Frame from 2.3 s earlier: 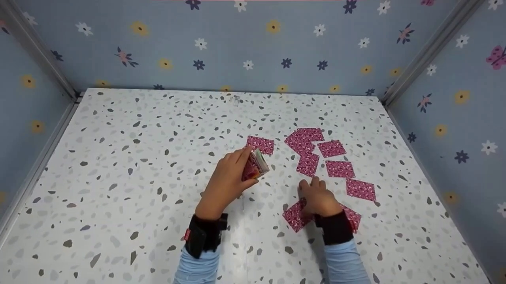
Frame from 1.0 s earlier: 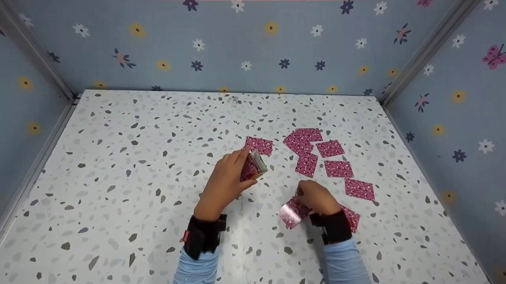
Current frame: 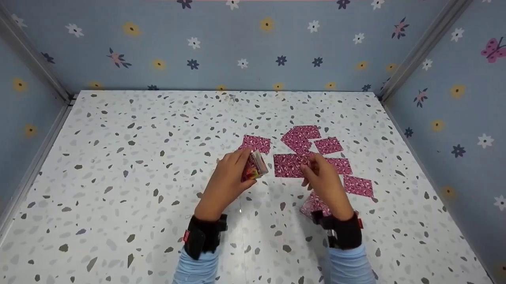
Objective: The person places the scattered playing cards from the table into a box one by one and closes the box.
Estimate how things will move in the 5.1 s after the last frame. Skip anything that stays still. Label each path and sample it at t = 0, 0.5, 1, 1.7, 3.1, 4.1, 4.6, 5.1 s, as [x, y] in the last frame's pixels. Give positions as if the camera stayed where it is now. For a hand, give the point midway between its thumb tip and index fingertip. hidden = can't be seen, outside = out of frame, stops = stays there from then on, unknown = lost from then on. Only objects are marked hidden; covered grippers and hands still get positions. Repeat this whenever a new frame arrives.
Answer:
pink patterned playing card: [291, 166] [279, 159] [272, 164] [273, 167] hidden hidden hidden hidden
right hand: [297, 163] [286, 157] [279, 163] [276, 166] [299, 197] [303, 199] [304, 194] [303, 198]

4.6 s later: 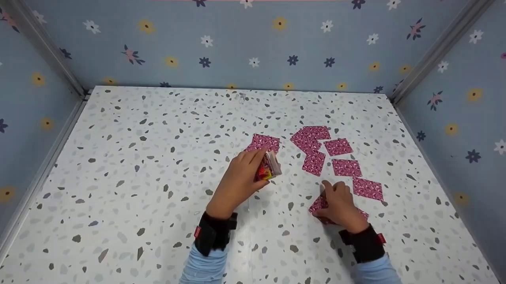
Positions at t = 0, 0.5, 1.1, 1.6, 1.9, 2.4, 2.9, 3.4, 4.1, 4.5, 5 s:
colorful playing card box: [266, 167] [266, 167] [265, 167] [266, 167] [267, 168] [267, 168] [266, 169] [268, 173] [275, 177] stops
pink patterned playing card: [322, 207] [320, 207] [317, 197] [314, 189] [309, 173] [297, 163] [291, 165] [290, 169] [288, 172] [283, 172] hidden
left hand: [263, 160] [263, 161] [263, 160] [263, 161] [265, 161] [266, 161] [265, 161] [269, 164] [276, 168] stops
right hand: [312, 194] [312, 198] [317, 181] [317, 175] [316, 164] [305, 157] [296, 160] [292, 161] [289, 163] [288, 163] [310, 180]

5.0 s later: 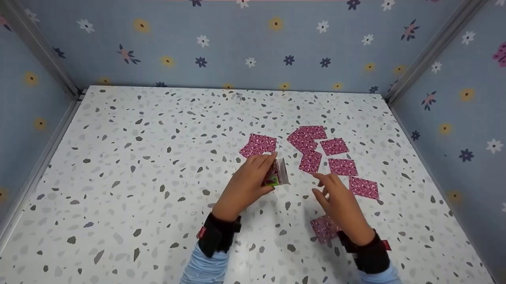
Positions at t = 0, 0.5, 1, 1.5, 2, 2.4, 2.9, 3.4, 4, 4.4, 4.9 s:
pink patterned playing card: [325, 228] [325, 228] [325, 228] [325, 228] [326, 226] [326, 225] [328, 219] [327, 209] [323, 197] [317, 188] [302, 180]
right hand: [307, 179] [327, 198] [331, 207] [331, 209] [329, 214] [330, 214] [333, 210] [333, 198] [331, 190] [326, 181] [313, 176]

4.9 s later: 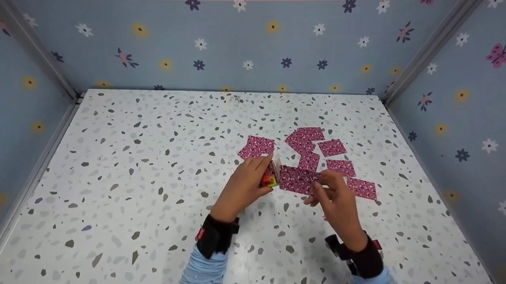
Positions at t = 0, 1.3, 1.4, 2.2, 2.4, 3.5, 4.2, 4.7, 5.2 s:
pink patterned playing card: [299, 181] [291, 177] [291, 177] [285, 177] [286, 177] [285, 175] stops
right hand: [310, 177] [297, 173] [295, 173] [286, 178] [289, 176] [309, 189] [327, 205] stops

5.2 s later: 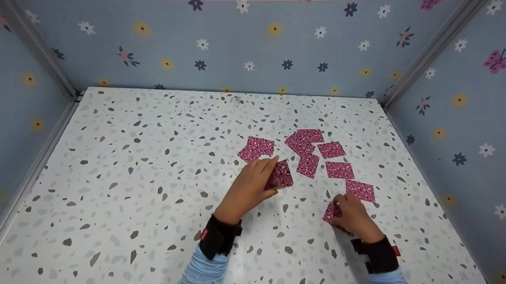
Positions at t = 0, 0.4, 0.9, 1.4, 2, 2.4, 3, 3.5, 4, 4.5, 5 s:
pink patterned playing card: [338, 217] [339, 220] [334, 213] [321, 191] [308, 173] [297, 174] [294, 175] [291, 174] [285, 175] [281, 174] hidden
right hand: [326, 208] [328, 206] [326, 197] [326, 183] [312, 172] [302, 174] [298, 168] [295, 167] [284, 173] [278, 176] [268, 183]

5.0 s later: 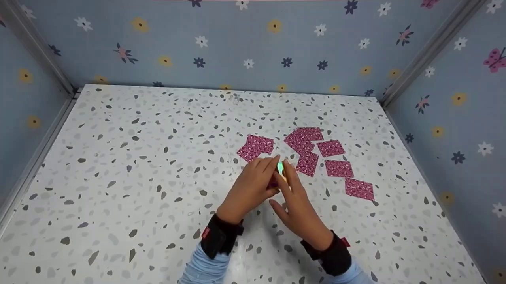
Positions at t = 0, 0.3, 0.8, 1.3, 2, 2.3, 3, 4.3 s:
pink patterned playing card: [360, 189] [360, 189] [360, 189] [360, 189] [360, 189] [358, 186] [353, 204] [309, 163]
left hand: [274, 168] [271, 167] [266, 164] stops
right hand: [268, 181] [273, 179] [294, 160] [316, 160] [342, 180] [347, 184] [341, 192] [313, 151]

